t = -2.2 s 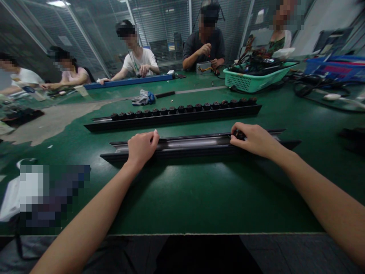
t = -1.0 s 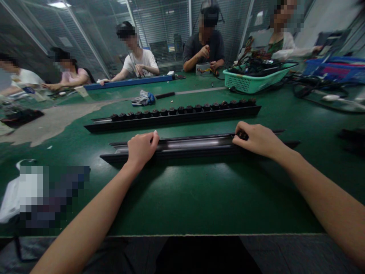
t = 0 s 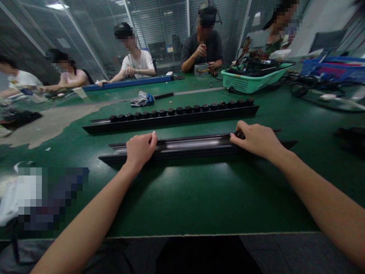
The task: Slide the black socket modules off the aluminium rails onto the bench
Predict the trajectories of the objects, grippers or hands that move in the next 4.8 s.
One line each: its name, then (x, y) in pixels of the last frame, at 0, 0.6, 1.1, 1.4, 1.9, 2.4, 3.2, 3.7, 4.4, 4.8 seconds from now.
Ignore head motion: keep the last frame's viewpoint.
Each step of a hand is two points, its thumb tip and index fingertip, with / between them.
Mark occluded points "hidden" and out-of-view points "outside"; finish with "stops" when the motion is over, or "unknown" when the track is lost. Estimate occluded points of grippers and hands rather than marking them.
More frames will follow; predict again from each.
black socket module: (240, 134) (240, 134) (242, 134) (242, 134) (245, 134) (245, 134) (246, 133) (248, 133) stops
right hand: (230, 135)/(237, 134) (231, 135)/(237, 134) (233, 135)/(239, 134) (233, 134)/(239, 134) (236, 134)/(243, 133) (236, 133)/(244, 133) (237, 132)/(246, 132) (240, 132)/(248, 132) stops

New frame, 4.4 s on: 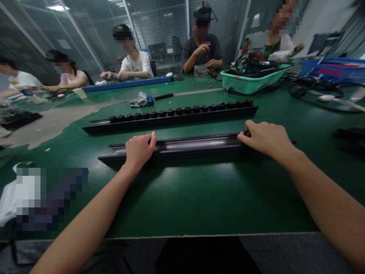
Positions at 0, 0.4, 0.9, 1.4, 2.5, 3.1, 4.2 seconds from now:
black socket module: (248, 133) (249, 133) (249, 133) (250, 133) (255, 133) (256, 133) (258, 132)
right hand: (239, 132)/(247, 132) (241, 132)/(249, 133) (242, 132)/(248, 132) (243, 132)/(249, 133) (244, 134)/(250, 134) (242, 134)/(254, 135) (248, 133)/(256, 134)

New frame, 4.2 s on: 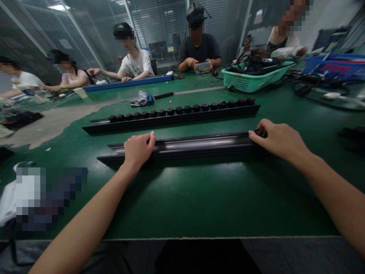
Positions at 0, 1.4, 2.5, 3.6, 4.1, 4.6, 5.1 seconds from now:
black socket module: (261, 132) (267, 131) (268, 131) (274, 130) (278, 130) (283, 130) (287, 129)
right hand: (250, 133)/(258, 133) (255, 132)/(264, 132) (255, 133)/(266, 132) (261, 132)/(271, 132) (265, 132)/(277, 131) (269, 131)/(282, 130) (273, 131)/(286, 130)

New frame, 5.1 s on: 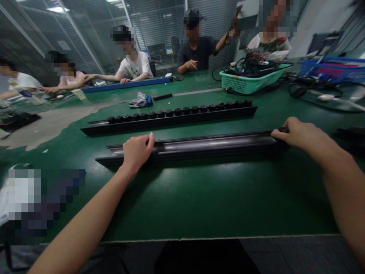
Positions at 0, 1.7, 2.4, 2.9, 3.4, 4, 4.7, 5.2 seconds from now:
long black aluminium rail: (193, 149) (193, 149) (193, 149) (193, 149) (193, 149) (190, 154) (195, 144) (277, 124)
left hand: (153, 135)/(152, 143) (153, 135)/(152, 142) (152, 135)/(151, 143) (153, 135)/(152, 143) (152, 136)/(152, 145) (151, 135)/(151, 145) (149, 136)/(149, 141) (159, 143)/(157, 148)

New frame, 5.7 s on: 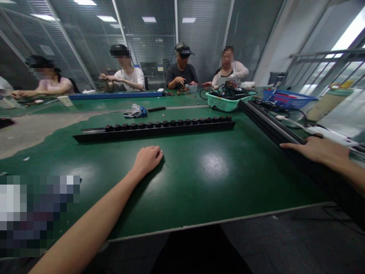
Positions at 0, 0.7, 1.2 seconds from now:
right hand: (281, 142)/(303, 145) (286, 147)/(310, 151) (282, 148)/(305, 149)

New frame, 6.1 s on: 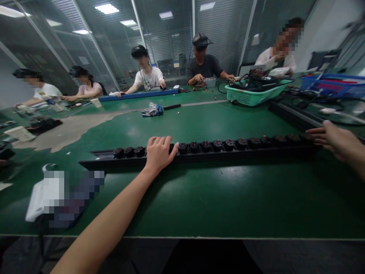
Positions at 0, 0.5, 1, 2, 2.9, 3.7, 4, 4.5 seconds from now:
black socket module: (305, 138) (304, 133) (306, 138) (306, 138) (306, 138) (313, 139) (317, 138) (323, 139)

